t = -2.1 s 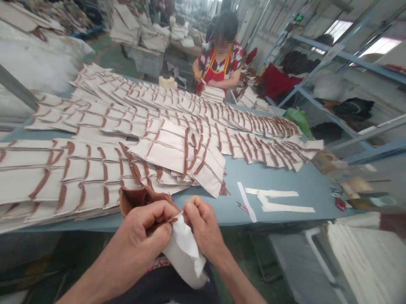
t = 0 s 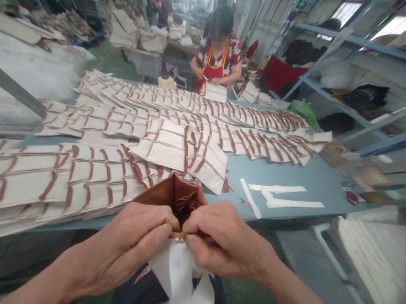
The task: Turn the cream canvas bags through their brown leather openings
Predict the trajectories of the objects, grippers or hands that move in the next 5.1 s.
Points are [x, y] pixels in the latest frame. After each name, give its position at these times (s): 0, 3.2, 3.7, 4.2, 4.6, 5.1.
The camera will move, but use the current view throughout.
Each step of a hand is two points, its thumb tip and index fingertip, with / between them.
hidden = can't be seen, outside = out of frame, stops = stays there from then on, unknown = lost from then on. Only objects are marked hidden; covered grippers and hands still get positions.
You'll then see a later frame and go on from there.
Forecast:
cream canvas bag with brown leather lining: [173, 230] [194, 244] [207, 249] [202, 253] [199, 248] [183, 248]
right hand: [194, 235]/[192, 250] [245, 182]/[243, 195] [244, 192]/[239, 204] [234, 193]/[227, 207] [227, 192]/[221, 205] [198, 202]/[200, 210]

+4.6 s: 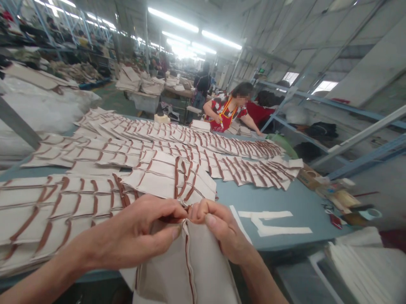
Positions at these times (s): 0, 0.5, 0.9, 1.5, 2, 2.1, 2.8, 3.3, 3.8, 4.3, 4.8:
cream canvas bag with brown leather lining: [184, 266] [171, 271] [161, 286] [160, 292] [156, 297] [158, 297] [170, 288] [174, 277] [164, 278] [162, 284] [176, 264]
white fabric strip: hidden hidden hidden hidden hidden hidden hidden [142, 289] [136, 290] [130, 291] hidden
left hand: [172, 222]/[180, 233] [173, 233]/[165, 253] [170, 241]/[161, 264] [169, 257]/[153, 275] [148, 246]/[149, 259] [148, 244]/[150, 258] [163, 235]/[166, 250] unknown
right hand: [205, 215]/[204, 228] [185, 226]/[187, 235] [168, 259]/[184, 247] [167, 254]/[176, 253] [171, 252]/[173, 259] [175, 248]/[180, 256] [184, 243]/[191, 244] [180, 243]/[186, 242] [182, 248]/[183, 253] [177, 247]/[181, 254] [192, 246]/[195, 242]

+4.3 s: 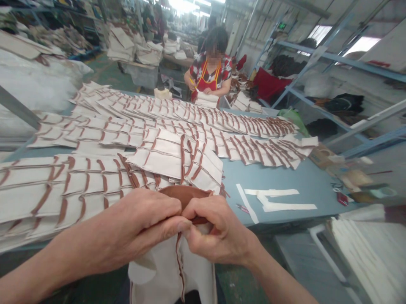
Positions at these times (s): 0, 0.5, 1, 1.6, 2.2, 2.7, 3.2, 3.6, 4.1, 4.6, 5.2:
cream canvas bag with brown leather lining: [174, 263] [188, 244] [173, 237] [177, 256] [183, 267] [188, 271] [188, 269] [188, 261] [183, 256] stops
left hand: [184, 224]/[163, 237] [168, 221]/[139, 245] [148, 204]/[130, 215] [176, 225]/[167, 233] [176, 224]/[163, 237] [169, 229]/[163, 245] [162, 218]/[159, 232] [164, 216]/[161, 233] unknown
right hand: [187, 227]/[192, 235] [204, 227]/[206, 222] [188, 225]/[196, 226] [175, 229]/[183, 227] [173, 235]/[185, 226] [185, 228]/[185, 234] [182, 222]/[183, 227] [183, 222]/[189, 225] [177, 225]/[183, 224] [173, 221]/[181, 223] [162, 236]/[180, 231]

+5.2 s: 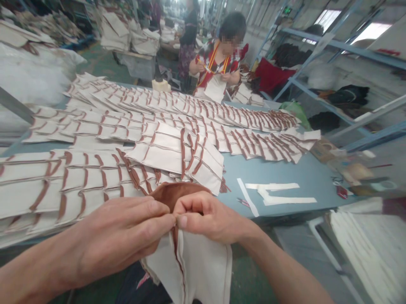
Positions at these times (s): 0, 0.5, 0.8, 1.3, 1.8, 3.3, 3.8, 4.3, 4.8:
cream canvas bag with brown leather lining: [188, 255] [183, 262] [175, 264] [180, 281] [191, 284] [170, 232] [185, 247] [168, 237] [201, 240]
left hand: [157, 223]/[174, 229] [157, 218]/[151, 235] [158, 227]/[141, 241] [168, 232]/[150, 251] [199, 245]/[158, 259] unknown
right hand: [164, 235]/[182, 228] [182, 228]/[180, 235] [184, 237]/[179, 245] [185, 232]/[182, 243] [196, 245]/[198, 258] [179, 278]/[194, 238] [196, 216]/[182, 207] [203, 229]/[209, 223] [177, 225]/[210, 215]

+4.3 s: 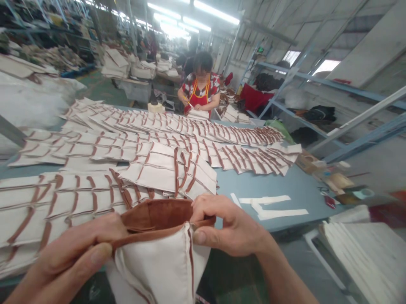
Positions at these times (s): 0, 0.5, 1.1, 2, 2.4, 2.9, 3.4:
cream canvas bag with brown leather lining: [162, 258] [190, 255] [203, 276] [201, 286] [202, 280] [188, 268] [173, 264]
left hand: [108, 240]/[126, 243] [169, 221]/[177, 228] [178, 229]/[187, 242] [182, 251]/[178, 281] [190, 253]/[178, 272] [183, 235]/[183, 249] [177, 240]/[175, 260]
right hand: [191, 244]/[199, 241] [169, 240]/[198, 232] [188, 262]/[209, 236] [189, 262]/[203, 254] [185, 242]/[203, 250] [189, 244]/[198, 239] [189, 281]/[188, 259]

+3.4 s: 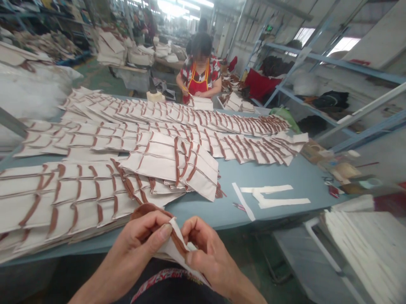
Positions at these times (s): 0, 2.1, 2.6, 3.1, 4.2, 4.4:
cream canvas bag with brown leather lining: [170, 247] hidden hidden hidden [156, 238] [160, 239]
white fabric strip: [244, 202] [233, 190] [236, 189] [224, 205] [191, 239] [184, 234]
right hand: [186, 262]/[186, 242] [234, 187]/[237, 187] [236, 176]/[237, 182] [223, 181]/[221, 187] [176, 228]/[186, 237] [174, 224]/[183, 231]

